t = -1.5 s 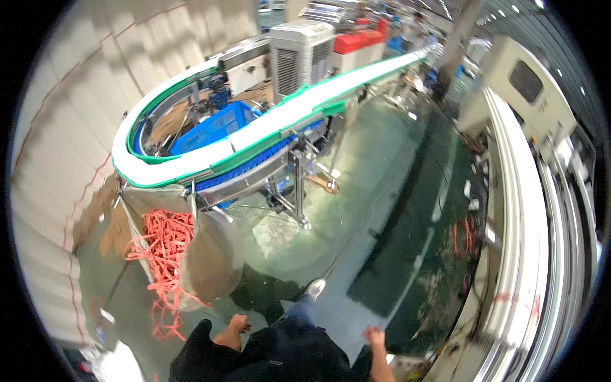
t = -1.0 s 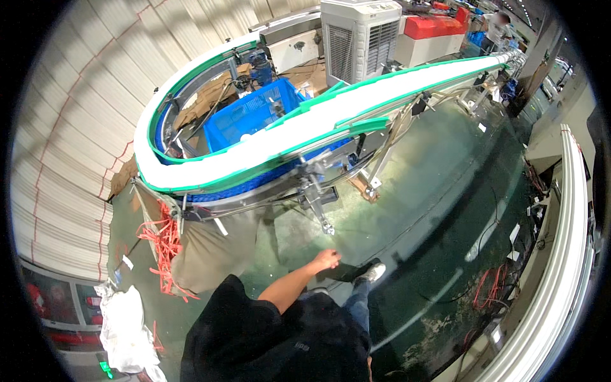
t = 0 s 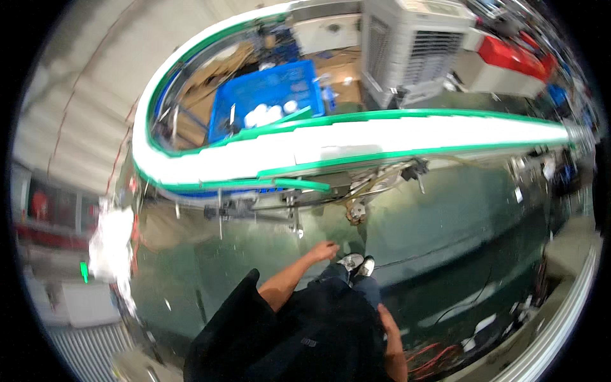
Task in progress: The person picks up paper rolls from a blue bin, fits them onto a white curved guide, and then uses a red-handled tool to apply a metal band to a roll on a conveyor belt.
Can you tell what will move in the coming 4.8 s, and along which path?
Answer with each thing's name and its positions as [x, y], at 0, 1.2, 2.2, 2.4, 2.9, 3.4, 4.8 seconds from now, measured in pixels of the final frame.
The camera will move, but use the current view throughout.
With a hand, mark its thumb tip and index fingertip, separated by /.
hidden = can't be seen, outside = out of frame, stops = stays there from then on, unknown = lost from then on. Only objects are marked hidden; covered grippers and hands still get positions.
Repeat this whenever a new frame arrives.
white paper roll: hidden [248, 164] [171, 207] [171, 206] [167, 201] [169, 203] [172, 208]
left hand: [337, 247]/[334, 250] [221, 233]/[228, 227] [191, 230]/[164, 204] [195, 228]/[165, 204] [193, 218]/[162, 194] [194, 222]/[164, 197] [197, 228]/[172, 208]
right hand: [377, 303]/[378, 302] [255, 180]/[246, 149] [182, 209]/[165, 191] [184, 210]/[170, 202] [192, 205]/[177, 195] [191, 209]/[180, 200] [189, 214]/[180, 207]

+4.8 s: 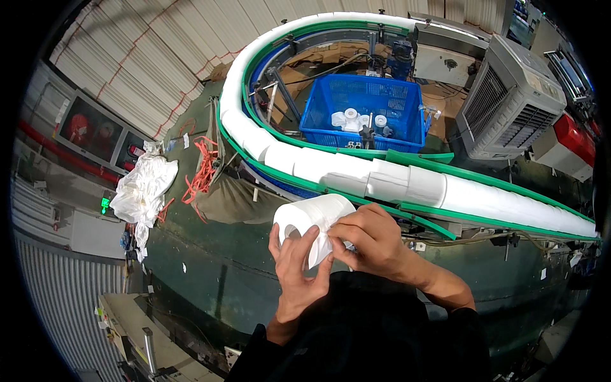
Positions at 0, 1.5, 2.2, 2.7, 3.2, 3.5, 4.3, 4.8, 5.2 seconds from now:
left hand: [330, 253]/[315, 227] [325, 256]/[309, 234] [327, 256]/[315, 236] [316, 256]/[280, 229] [311, 255]/[274, 225] [319, 254]/[284, 226] [326, 258]/[306, 234] [322, 257]/[292, 231] [324, 259]/[295, 232]
right hand: [336, 239]/[338, 233] [327, 245]/[327, 236] [333, 252]/[332, 242] [347, 280]/[353, 278] [349, 297]/[356, 286] [331, 249]/[331, 237] [334, 249]/[329, 236] [329, 274]/[331, 263] [326, 253]/[321, 239]

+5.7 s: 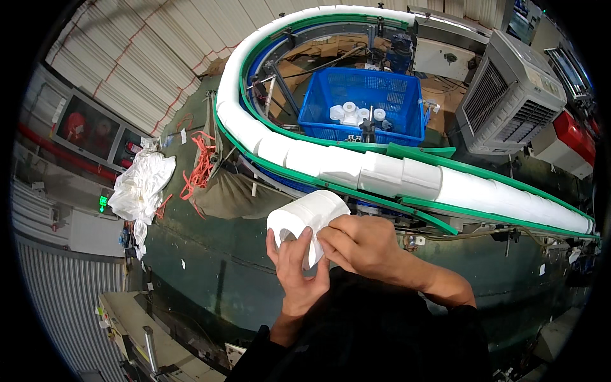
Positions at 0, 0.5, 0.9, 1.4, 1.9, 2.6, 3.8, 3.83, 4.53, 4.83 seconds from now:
white paper roll: [305, 223] [317, 228] [319, 229] [310, 227] [311, 227] [310, 233] [424, 217] [424, 217] [447, 199] [451, 197]
left hand: [326, 253]/[308, 228] [318, 252]/[285, 225] [316, 256]/[289, 234] [324, 256]/[305, 236] [325, 256]/[307, 236] [307, 263]/[266, 237] [444, 228]/[418, 200] [445, 227]/[418, 200] [462, 202]/[441, 186] [469, 201]/[449, 180]
right hand: [330, 246]/[327, 233] [348, 279]/[350, 273] [342, 268]/[348, 258] [336, 243]/[329, 228] [335, 245]/[332, 233] [360, 273]/[364, 269] [509, 219]/[516, 194] [508, 219]/[515, 192] [484, 217]/[481, 187] [490, 220]/[488, 191]

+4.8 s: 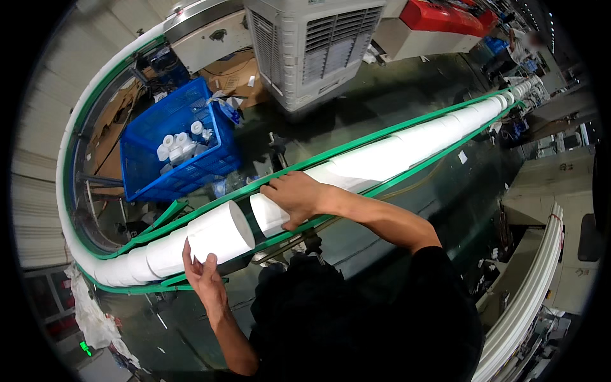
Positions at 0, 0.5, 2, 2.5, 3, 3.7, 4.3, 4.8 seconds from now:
white paper roll: [221, 234] [172, 251] hidden hidden hidden hidden hidden hidden
left hand: [212, 254]/[191, 237] [226, 247]/[206, 231] [256, 364]/[259, 360] [209, 378]/[211, 374] [189, 376]/[190, 373] outside outside outside
right hand: [289, 224]/[269, 192] [293, 221]/[268, 186] [165, 333]/[167, 330] [147, 346]/[148, 344] [136, 329]/[136, 328] outside outside outside

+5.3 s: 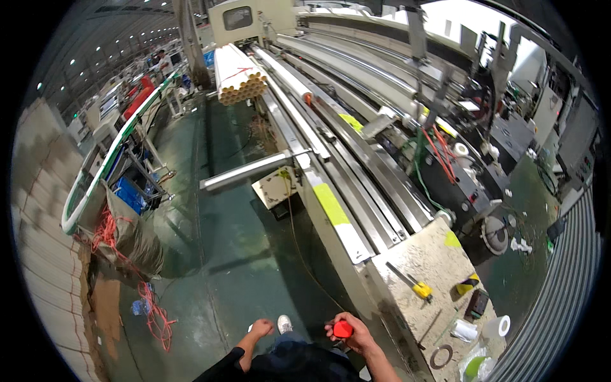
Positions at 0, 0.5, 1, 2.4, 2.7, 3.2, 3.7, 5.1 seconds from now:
red tape measure: [343, 329] hidden hidden [179, 118] [179, 104] [178, 88] [172, 88] [172, 80]
left hand: [272, 325]/[272, 328] [223, 314]/[226, 316] [194, 307]/[199, 309] [174, 137]/[175, 139] [180, 113]/[181, 114] [180, 98]/[180, 99] [172, 93]/[173, 94] [163, 89]/[164, 92]
right hand: [345, 316]/[336, 321] [322, 315]/[327, 319] [232, 252]/[238, 254] [179, 128]/[181, 130] [182, 112]/[182, 115] [178, 95]/[180, 99] [180, 92]/[182, 93] [175, 83]/[176, 83]

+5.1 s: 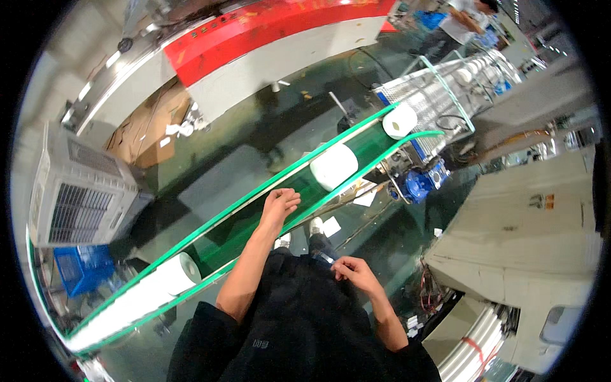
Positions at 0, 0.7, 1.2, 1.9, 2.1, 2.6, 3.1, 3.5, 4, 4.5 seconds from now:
red tape measure: [336, 266] [350, 248] [330, 240] [294, 263] [306, 305] [299, 278] [303, 277] [307, 278] [312, 278] [320, 281]
white paper roll: [334, 166] [261, 228] [314, 263] [256, 261] [223, 245] [264, 305] [271, 307] [277, 308] [282, 310] [283, 310]
left hand: [292, 188]/[291, 191] [257, 237]/[227, 210] [315, 274]/[295, 229] [268, 289]/[211, 255] [237, 267]/[226, 252] [266, 310]/[263, 271] [272, 314]/[272, 274] [278, 315]/[280, 275] [284, 317]/[285, 277] [285, 315]/[289, 277]
right hand: [337, 266]/[333, 270] [334, 262]/[334, 255] [330, 254]/[334, 244] [281, 250]/[277, 253] [289, 308]/[285, 304] [287, 289]/[287, 282] [290, 290]/[295, 284] [294, 290]/[298, 284] [299, 291]/[304, 285] [308, 293]/[310, 288]

